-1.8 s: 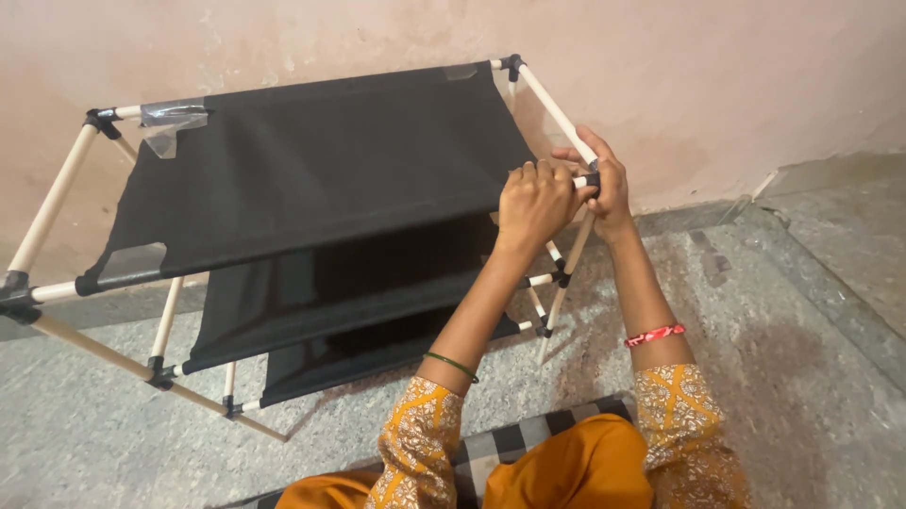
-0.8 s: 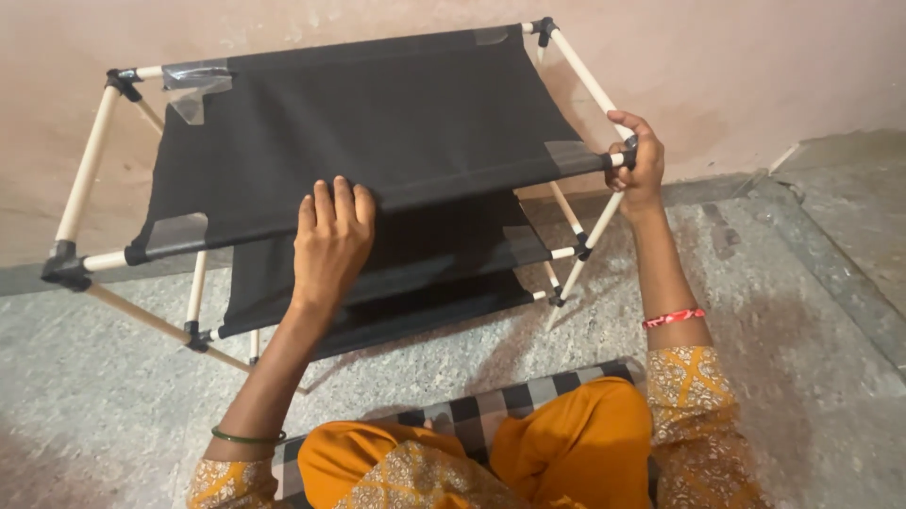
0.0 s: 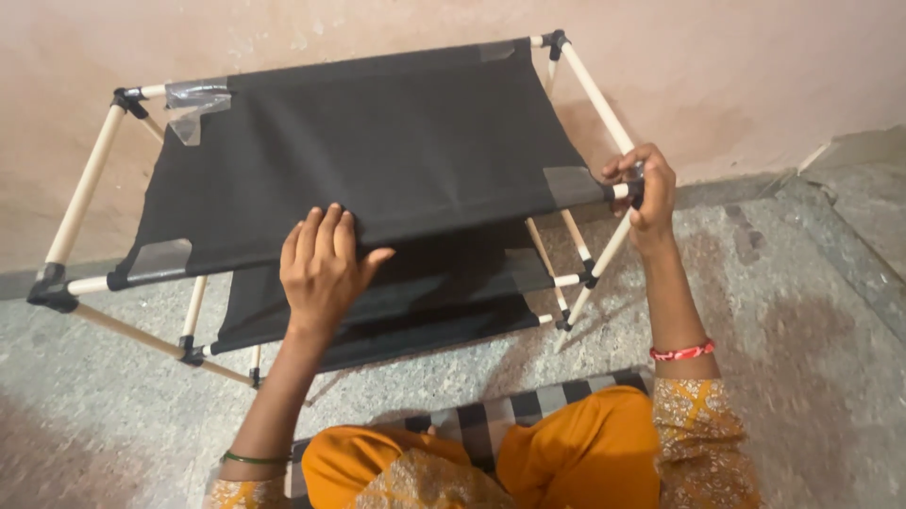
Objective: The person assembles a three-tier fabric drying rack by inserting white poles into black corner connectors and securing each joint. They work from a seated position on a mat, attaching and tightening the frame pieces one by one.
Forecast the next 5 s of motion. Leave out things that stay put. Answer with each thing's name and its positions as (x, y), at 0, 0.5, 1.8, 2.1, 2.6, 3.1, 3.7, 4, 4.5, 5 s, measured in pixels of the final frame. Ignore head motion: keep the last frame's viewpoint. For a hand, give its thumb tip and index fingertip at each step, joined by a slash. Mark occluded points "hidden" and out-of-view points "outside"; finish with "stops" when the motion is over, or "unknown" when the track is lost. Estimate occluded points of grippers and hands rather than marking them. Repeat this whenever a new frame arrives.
three-tier black fabric rack with white poles: (361, 192) (364, 196) (339, 215) (340, 210) (332, 212) stops
left hand: (394, 243)/(343, 217) (397, 240)/(346, 219) (622, 152)/(620, 139) (611, 149)/(624, 134) (604, 104)/(627, 78) (587, 66)/(544, 41) (570, 79)/(548, 58) (567, 78)/(545, 58) (546, 48)/(538, 30) (541, 49)/(532, 48)
right hand: (642, 193)/(627, 167) (626, 203)/(633, 175) (642, 182)/(652, 146) (625, 193)/(656, 141) (619, 186)/(640, 152) (618, 196)/(628, 169) (600, 209)/(623, 169) (613, 193)/(624, 170) (621, 191)/(627, 171) (610, 202)/(624, 170)

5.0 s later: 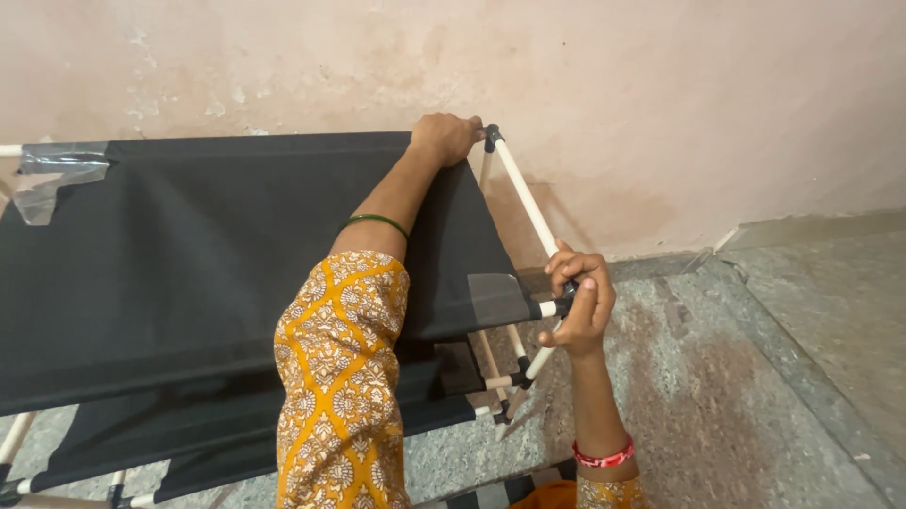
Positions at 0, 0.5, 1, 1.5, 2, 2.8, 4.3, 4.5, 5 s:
three-tier black fabric rack with white poles: (238, 304) (236, 307) (239, 303) (235, 309) (233, 306) (263, 293) (281, 287) (282, 285) (285, 279)
left hand: (481, 131)/(472, 129) (481, 135)/(476, 131) (469, 135)/(468, 134) (511, 132)/(475, 126) (508, 157)/(492, 134) (474, 261)/(455, 212) (560, 364)/(514, 322) (561, 364)/(515, 322) (529, 381)/(516, 342)
right hand: (551, 310)/(564, 272) (549, 313)/(563, 270) (554, 299)/(563, 269) (548, 312)/(561, 275) (539, 303)/(559, 272) (598, 270)/(575, 258) (539, 352)/(519, 343) (538, 350)/(519, 343) (555, 354)/(523, 333)

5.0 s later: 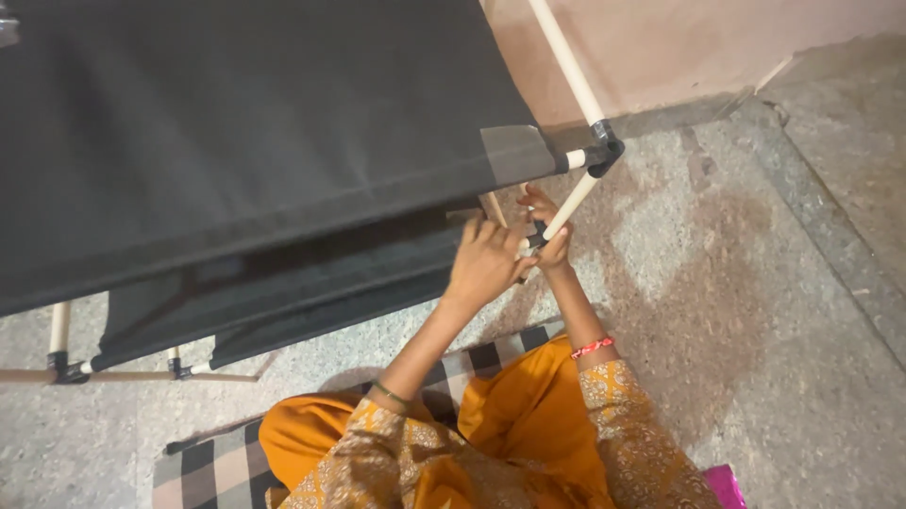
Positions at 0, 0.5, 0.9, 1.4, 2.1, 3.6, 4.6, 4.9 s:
three-tier black fabric rack with white poles: (262, 163) (265, 169) (266, 168) (261, 157) (282, 169) (288, 130) (305, 141) (285, 145)
left hand: (531, 259)/(518, 220) (515, 256)/(502, 253) (517, 259)/(504, 254) (410, 283)/(380, 239) (185, 355)/(151, 357) (106, 322)/(99, 297) (117, 323)/(104, 303) (87, 328)/(85, 318)
right hand: (560, 230)/(528, 210) (565, 242)/(529, 237) (570, 236)/(529, 239) (545, 222)/(534, 207) (545, 227)/(572, 204) (145, 342)/(148, 333) (215, 351)/(189, 333) (477, 280)/(510, 264)

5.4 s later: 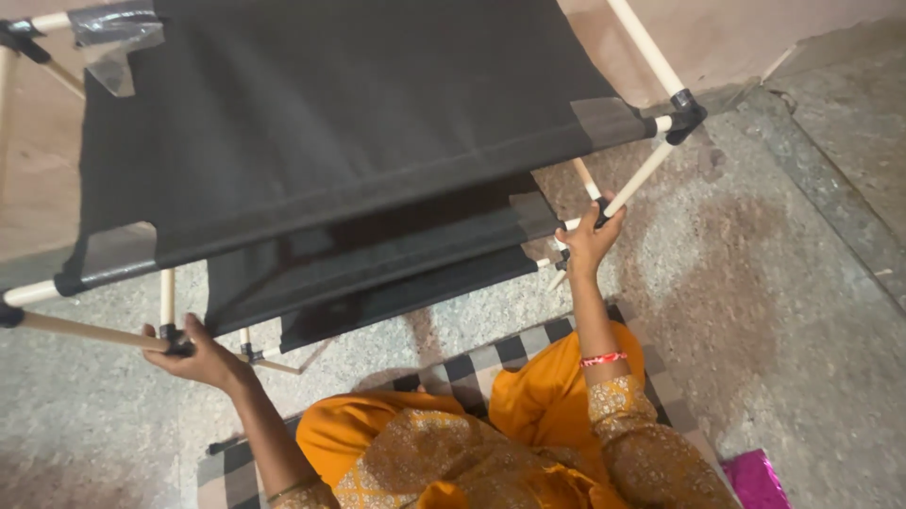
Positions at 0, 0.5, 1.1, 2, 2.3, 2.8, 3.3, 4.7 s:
three-tier black fabric rack with white poles: (347, 156) (349, 165) (344, 164) (356, 154) (356, 155) (363, 141) (363, 146) (335, 165)
left hand: (191, 322)/(144, 333) (198, 314)/(163, 331) (197, 318)/(139, 331) (191, 317)/(152, 328) (195, 320)/(153, 329) (207, 306)/(155, 326) (205, 318)/(156, 326) (487, 139)/(476, 121)
right hand: (591, 206)/(605, 194) (575, 221)/(602, 201) (574, 216)/(602, 205) (569, 224)/(603, 211) (572, 225)/(611, 211) (573, 219)/(615, 202) (576, 218)/(612, 204) (516, 163)/(531, 122)

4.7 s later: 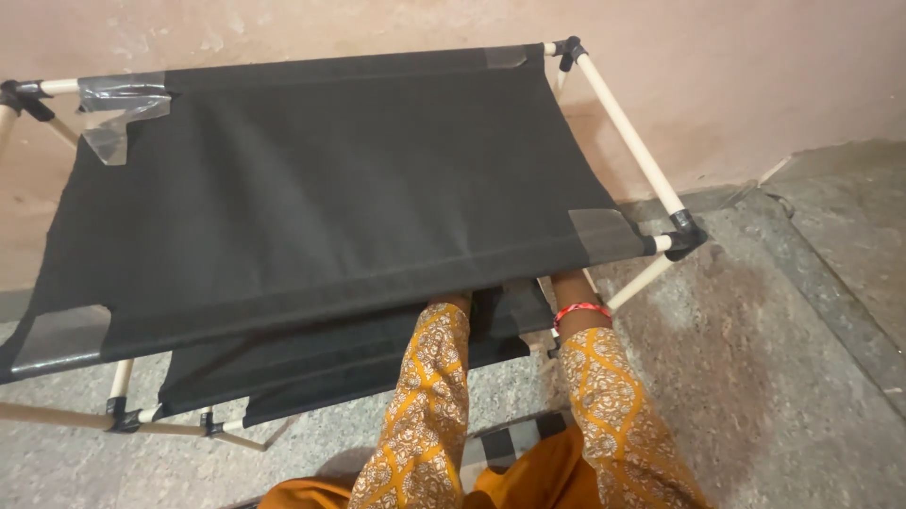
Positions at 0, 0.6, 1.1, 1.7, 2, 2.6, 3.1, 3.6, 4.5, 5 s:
three-tier black fabric rack with white poles: (328, 238) (347, 236) (382, 221) (374, 225) (381, 225) (374, 219) (391, 221) (388, 219) (393, 207) (383, 204)
left hand: (486, 221)/(475, 202) (463, 221)/(452, 203) (231, 238)/(213, 227) (193, 233)/(176, 228) (190, 231)/(174, 227) (196, 228)/(181, 224) (263, 243)/(249, 234) (340, 249)/(327, 239) (274, 283)/(264, 276) (332, 380)/(285, 318)
right hand: (514, 247)/(531, 207) (519, 235)/(540, 196) (513, 229)/(539, 190) (520, 227)/(549, 189) (524, 235)/(558, 197) (532, 266)/(570, 226) (523, 261)/(561, 218) (519, 250)/(558, 206) (495, 201)/(535, 154) (479, 232)/(510, 174)

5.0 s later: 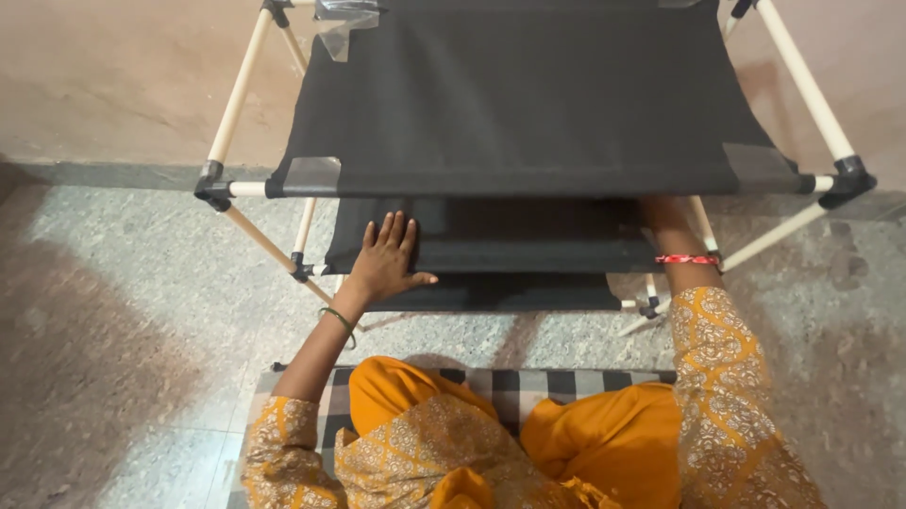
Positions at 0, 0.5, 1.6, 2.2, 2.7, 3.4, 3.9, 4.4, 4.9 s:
three-tier black fabric rack with white poles: (512, 141) (508, 152) (478, 141) (471, 145) stops
left hand: (434, 282)/(408, 222) (436, 285)/(402, 225) (607, 339)/(612, 314) (622, 319)/(619, 312) (622, 321)/(620, 315) (628, 323)/(624, 319) (642, 326)/(647, 302) (640, 327)/(625, 320) (626, 327)/(624, 312)
right hand: (593, 187)/(637, 139) (467, 299)/(460, 252) (636, 331)/(669, 309) (648, 322)/(658, 308) (646, 325)/(654, 312) (644, 326)/(648, 315) (639, 327)/(646, 314) (632, 329)/(646, 312) (641, 327)/(651, 313)

